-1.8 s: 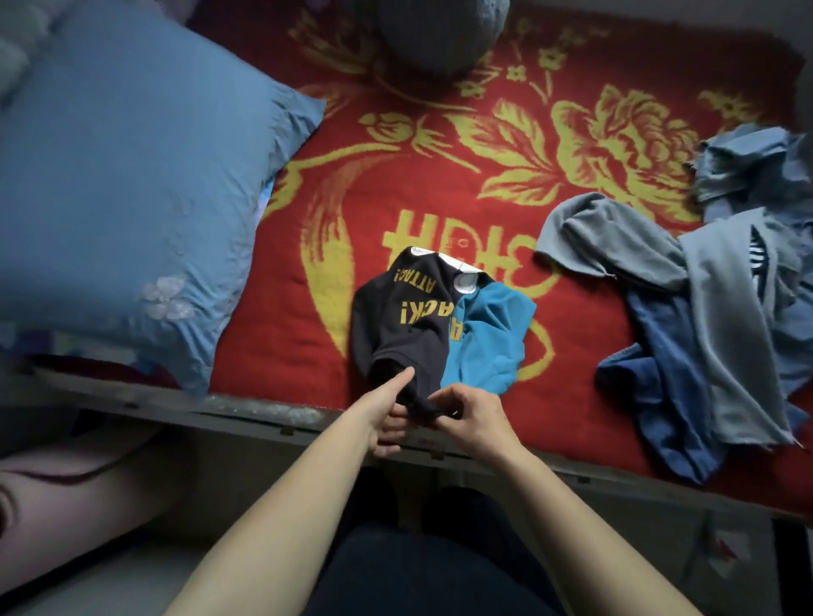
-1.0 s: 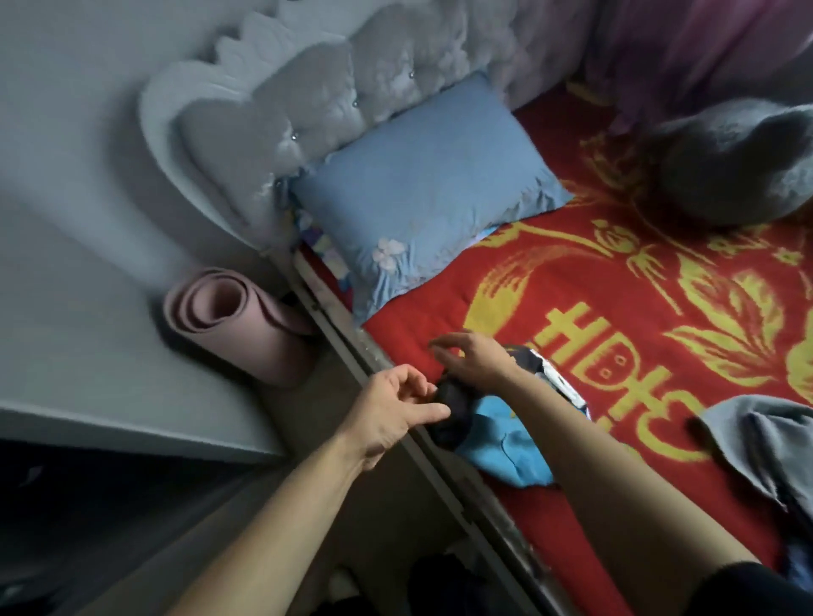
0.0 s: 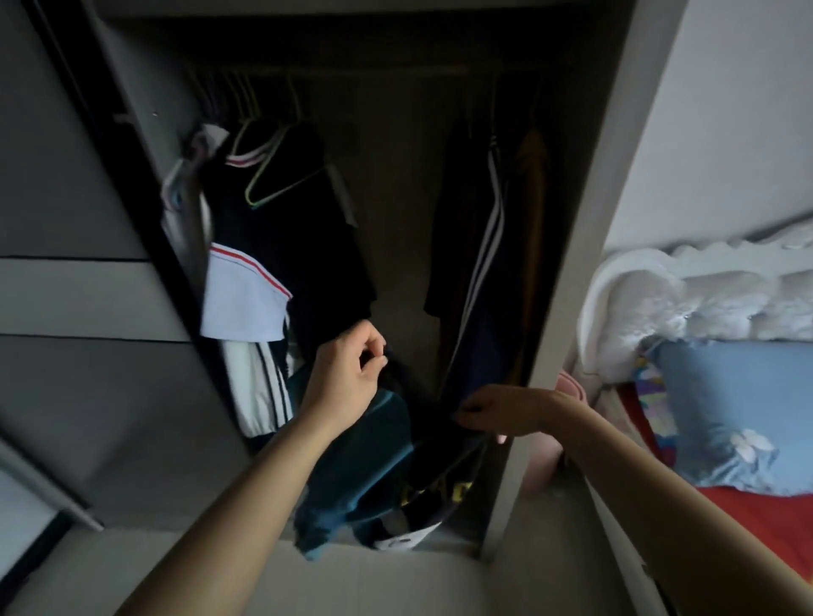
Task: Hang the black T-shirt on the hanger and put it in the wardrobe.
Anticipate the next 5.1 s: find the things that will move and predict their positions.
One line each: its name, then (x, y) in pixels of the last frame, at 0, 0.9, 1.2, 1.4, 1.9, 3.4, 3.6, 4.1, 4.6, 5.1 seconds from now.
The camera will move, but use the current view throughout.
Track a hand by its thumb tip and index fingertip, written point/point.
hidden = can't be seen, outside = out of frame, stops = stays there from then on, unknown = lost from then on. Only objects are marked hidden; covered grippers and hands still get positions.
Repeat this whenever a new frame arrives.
black and teal printed shirt: (387, 464) (325, 324) (319, 292) (309, 284) (296, 300) (352, 356) (378, 378) (379, 445) (348, 428) (332, 414)
green wire hanger: (282, 163) (282, 163) (282, 163) (282, 163) (282, 163) (450, 308) (458, 389) (475, 455) (418, 443) (388, 434)
left hand: (383, 358)/(381, 355) (273, 224)/(272, 203) (268, 217)/(270, 200) (261, 213)/(262, 208) (246, 210)/(237, 200) (373, 291)/(379, 284) (389, 301)/(390, 294) (399, 328)/(392, 338) (396, 333)/(392, 332) (361, 329)/(368, 321)
right hand: (454, 417)/(463, 430) (321, 275)/(322, 268) (330, 254)/(342, 255) (322, 239)/(337, 239) (293, 179)/(296, 192) (413, 341)/(428, 343) (465, 369)/(450, 389) (485, 458)/(487, 463) (416, 420)/(413, 433) (392, 382)/(386, 392)

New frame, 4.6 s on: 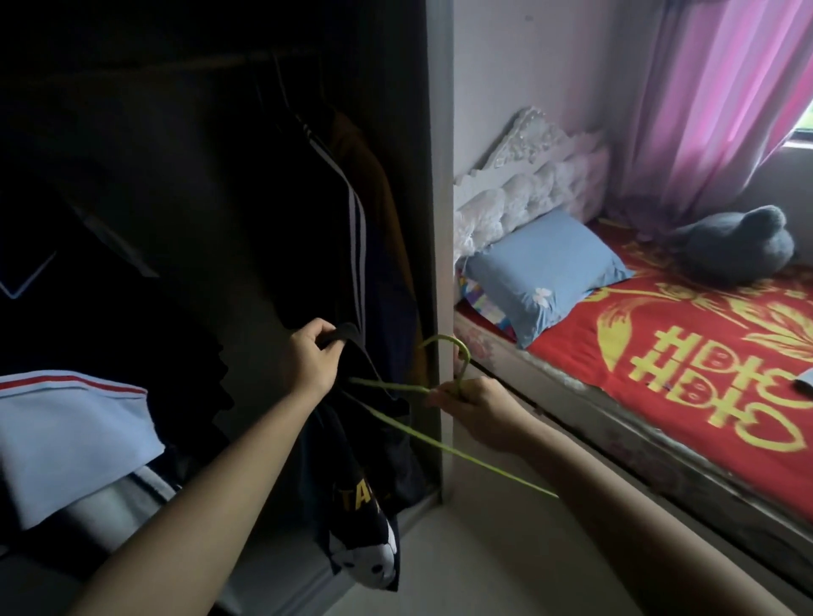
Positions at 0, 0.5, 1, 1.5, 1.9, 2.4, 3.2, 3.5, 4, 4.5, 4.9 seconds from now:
black and teal printed shirt: (356, 457) (335, 457) (330, 445) (360, 405) (352, 386) (327, 411) (319, 377) (327, 381) (379, 407) (349, 389) (285, 380)
green wire hanger: (438, 413) (403, 428) (373, 382) (381, 354) (378, 317) (360, 314) (310, 281) (323, 293) (386, 299) (367, 303) (273, 260)
left hand: (340, 342)/(342, 342) (304, 359)/(312, 345) (303, 311)/(308, 294) (343, 277)/(346, 270) (336, 248)/(334, 253) (387, 259)/(363, 274) (303, 237)/(297, 244) (329, 264)/(319, 274) (337, 266)/(320, 287) (300, 238)/(289, 270) (258, 246)/(256, 270)
right hand: (432, 393)/(430, 408) (383, 381)/(379, 395) (379, 339)/(364, 343) (386, 310)/(369, 314) (426, 307)/(420, 316) (405, 303)/(401, 290) (432, 352)/(435, 350) (434, 287)/(440, 295) (432, 300)/(436, 298) (426, 305)/(420, 298) (336, 255)/(348, 257)

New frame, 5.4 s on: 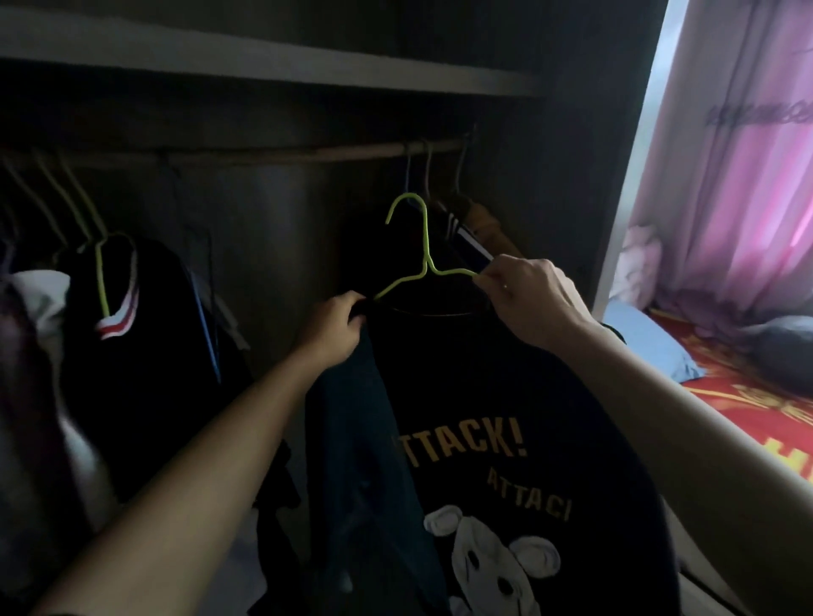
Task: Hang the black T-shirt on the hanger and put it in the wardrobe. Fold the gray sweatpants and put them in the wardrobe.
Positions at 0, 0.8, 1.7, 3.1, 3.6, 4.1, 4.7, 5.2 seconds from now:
black and teal printed shirt: (464, 457) (375, 304) (395, 326) hidden hidden hidden hidden hidden
green wire hanger: (428, 286) (384, 200) (398, 218) hidden hidden hidden hidden hidden
left hand: (362, 315)/(365, 299) (305, 226)/(303, 155) (475, 421)/(456, 385) outside outside outside outside outside
right hand: (478, 275)/(480, 279) (394, 223)/(380, 210) (582, 434)/(599, 395) outside outside outside outside outside

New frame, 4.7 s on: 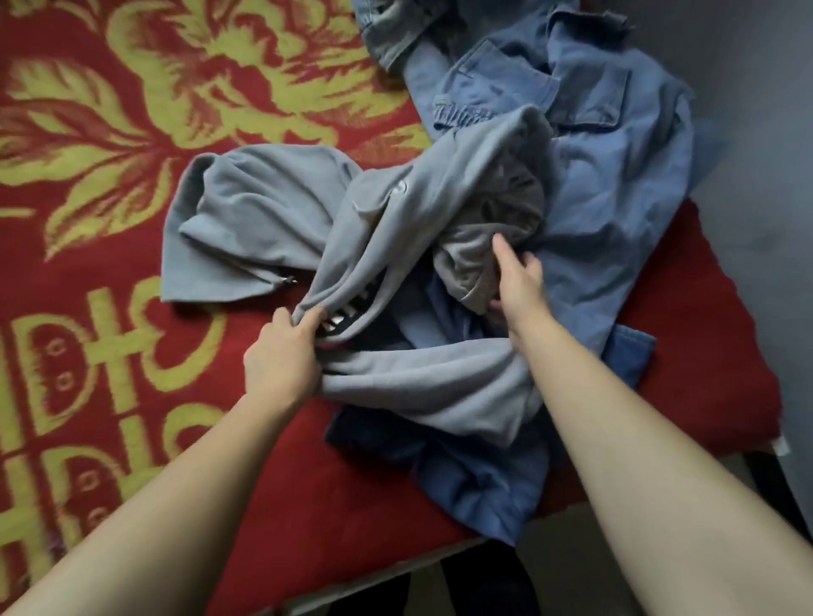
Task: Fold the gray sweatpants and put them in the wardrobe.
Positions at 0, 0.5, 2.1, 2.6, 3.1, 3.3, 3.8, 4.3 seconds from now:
gray sweatpants: (381, 267) (318, 323) hidden hidden hidden outside hidden hidden
left hand: (304, 345)/(323, 310) (213, 391)/(227, 388) unknown
right hand: (489, 236)/(507, 254) (435, 380)/(405, 346) unknown

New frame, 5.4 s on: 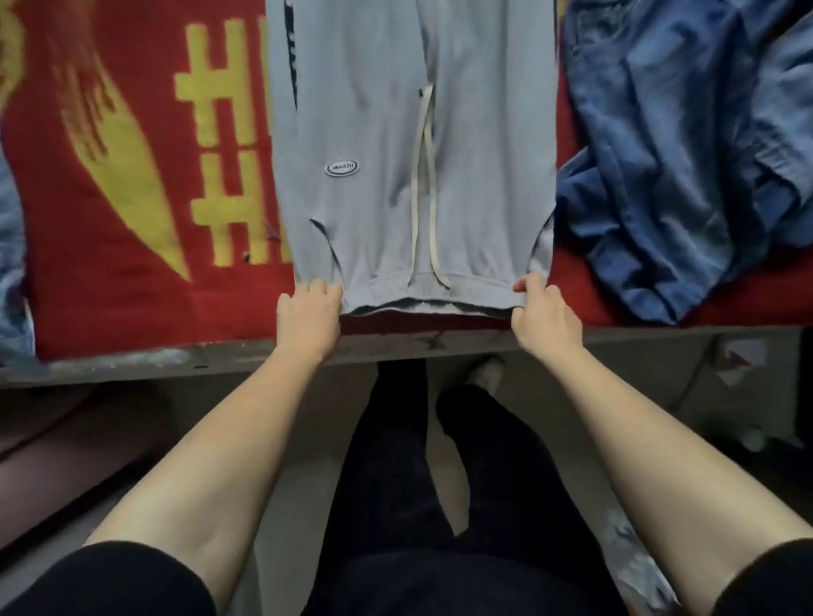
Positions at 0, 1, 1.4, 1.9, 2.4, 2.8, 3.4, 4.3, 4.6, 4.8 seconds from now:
gray sweatpants: (417, 127) (410, 170) (409, 186) (400, 164) (323, 143) (327, 155) (358, 202) (367, 165) (364, 147) (369, 142)
left hand: (326, 315)/(329, 302) (399, 293)/(365, 298) (535, 300)/(486, 287) (475, 296)/(457, 294) (298, 298)/(298, 302) (297, 284)/(291, 295) (339, 324)/(323, 318) (320, 280)/(310, 265) (342, 161)/(328, 158) (357, 147)/(343, 144)
right hand: (523, 311)/(520, 289) (506, 264)/(503, 264) (534, 194)/(529, 202) (503, 168)/(509, 178) (259, 170)/(274, 172) (341, 178)/(362, 168) (397, 287)/(414, 283) (434, 233)/(441, 217) (400, 112)/(400, 105) (381, 62)/(387, 72)

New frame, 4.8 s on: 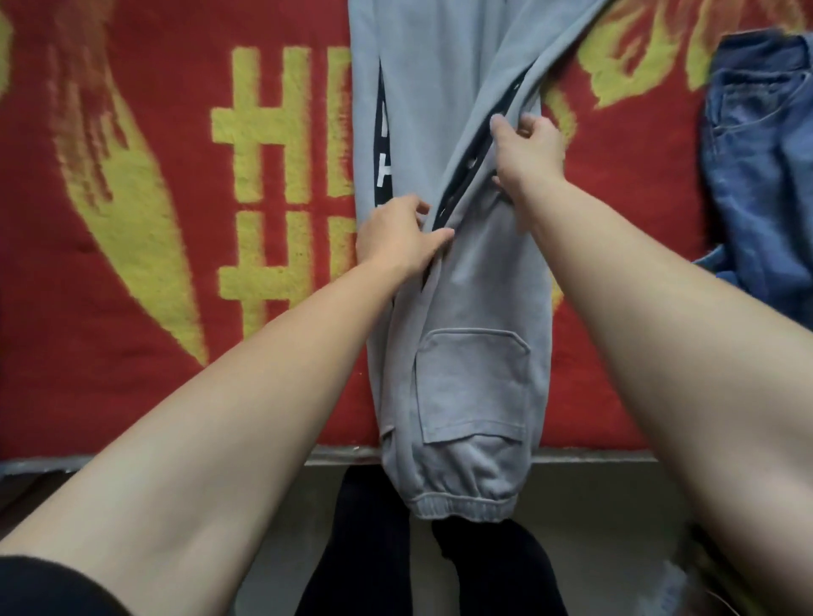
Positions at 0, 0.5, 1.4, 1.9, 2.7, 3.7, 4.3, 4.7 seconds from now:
gray sweatpants: (464, 216) (441, 218) (439, 87) (441, 105) (438, 166) (452, 273) (508, 412) (500, 337)
left hand: (449, 222)/(426, 213) (354, 223)/(345, 230) (376, 51)/(335, 16) (375, 55)/(335, 16) (371, 70)/(319, 35) (428, 496)/(408, 466) outside (420, 468)/(431, 462)
right hand: (493, 121)/(491, 130) (380, 132)/(371, 116) outside outside (461, 148)/(472, 101) (504, 474)/(508, 460) (569, 603)/(553, 601) (579, 461)/(580, 468)

